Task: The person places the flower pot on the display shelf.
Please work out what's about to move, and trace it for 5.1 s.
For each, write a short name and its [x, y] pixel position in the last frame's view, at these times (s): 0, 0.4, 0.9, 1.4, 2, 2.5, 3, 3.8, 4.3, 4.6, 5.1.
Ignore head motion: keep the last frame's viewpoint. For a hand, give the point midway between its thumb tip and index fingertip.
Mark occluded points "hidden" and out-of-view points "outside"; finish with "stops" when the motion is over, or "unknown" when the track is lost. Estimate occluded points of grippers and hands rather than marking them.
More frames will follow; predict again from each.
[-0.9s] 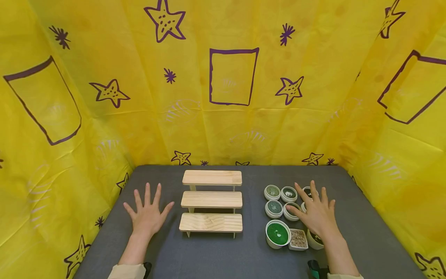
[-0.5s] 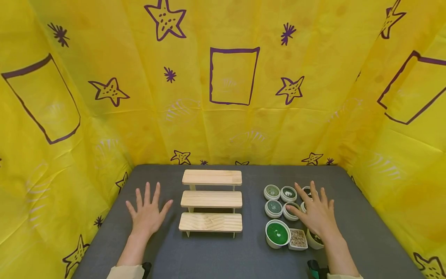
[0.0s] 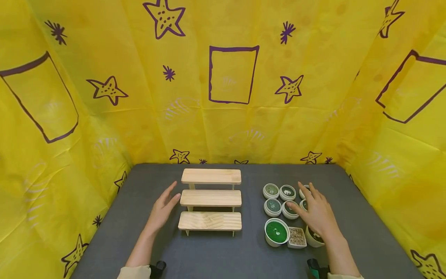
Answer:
round white pot with black filling: [314, 238] [314, 238] [314, 238] [314, 238] [318, 232] [317, 233] [319, 227] [279, 197] [245, 179] [226, 172] [203, 168]
left hand: [174, 189] [181, 195] stops
right hand: [293, 193] [307, 198] [318, 213] [318, 228] [318, 233] [318, 233] [321, 227] [280, 195] [243, 176] [224, 168] [201, 164]

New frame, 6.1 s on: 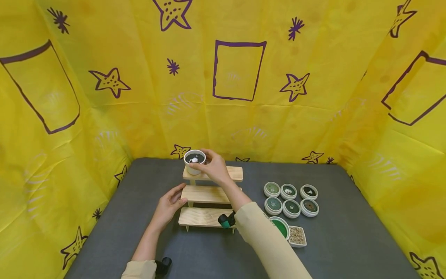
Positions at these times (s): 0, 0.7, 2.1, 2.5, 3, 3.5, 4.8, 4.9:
right hand: [192, 157] [192, 157] [250, 179] [270, 188] [285, 200] [298, 218] [297, 239] [297, 240]

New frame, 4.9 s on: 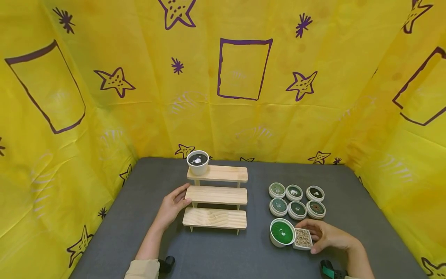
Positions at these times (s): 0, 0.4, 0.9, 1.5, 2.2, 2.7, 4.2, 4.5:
square white pot with pebbles: [302, 239] [302, 239] [302, 234] [308, 228] [305, 216] [295, 211] [266, 185] [259, 180]
right hand: [303, 242] [303, 243] [303, 238] [309, 231] [307, 219] [295, 212] [265, 186] [258, 181]

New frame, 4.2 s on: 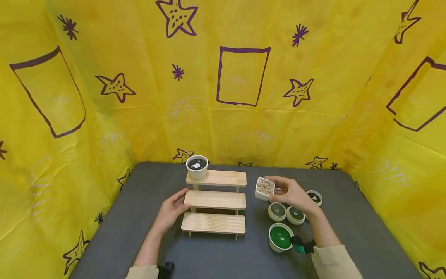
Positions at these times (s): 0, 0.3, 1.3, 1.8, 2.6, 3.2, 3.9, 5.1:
square white pot with pebbles: [265, 188] [258, 184] [240, 175] [229, 170] [219, 169] stops
right hand: [264, 190] [257, 185] [240, 176] [229, 170] [219, 166] [218, 167] [219, 167] [237, 167]

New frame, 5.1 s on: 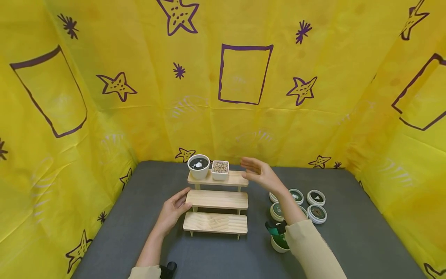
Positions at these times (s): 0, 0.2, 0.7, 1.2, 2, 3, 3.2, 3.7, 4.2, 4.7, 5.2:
round white pot with bright green filling: [279, 241] [279, 241] [279, 241] [279, 241] [279, 241] [283, 236] [283, 236] [284, 236] [283, 236] [282, 235] [280, 228]
right hand: [239, 167] [245, 169] [256, 183] [265, 202] [281, 223] [285, 231] [284, 233] [284, 236] [285, 236] [284, 236] [283, 229]

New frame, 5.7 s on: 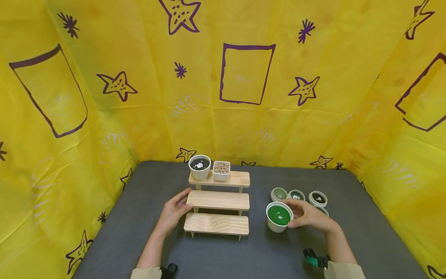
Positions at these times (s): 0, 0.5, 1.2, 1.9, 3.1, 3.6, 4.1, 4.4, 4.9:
round white pot with bright green filling: [279, 217] [274, 197] [267, 173] [252, 168] [243, 170] stops
right hand: [281, 216] [276, 196] [269, 172] [253, 167] [243, 169] [243, 169] [244, 169] [246, 170] [256, 172]

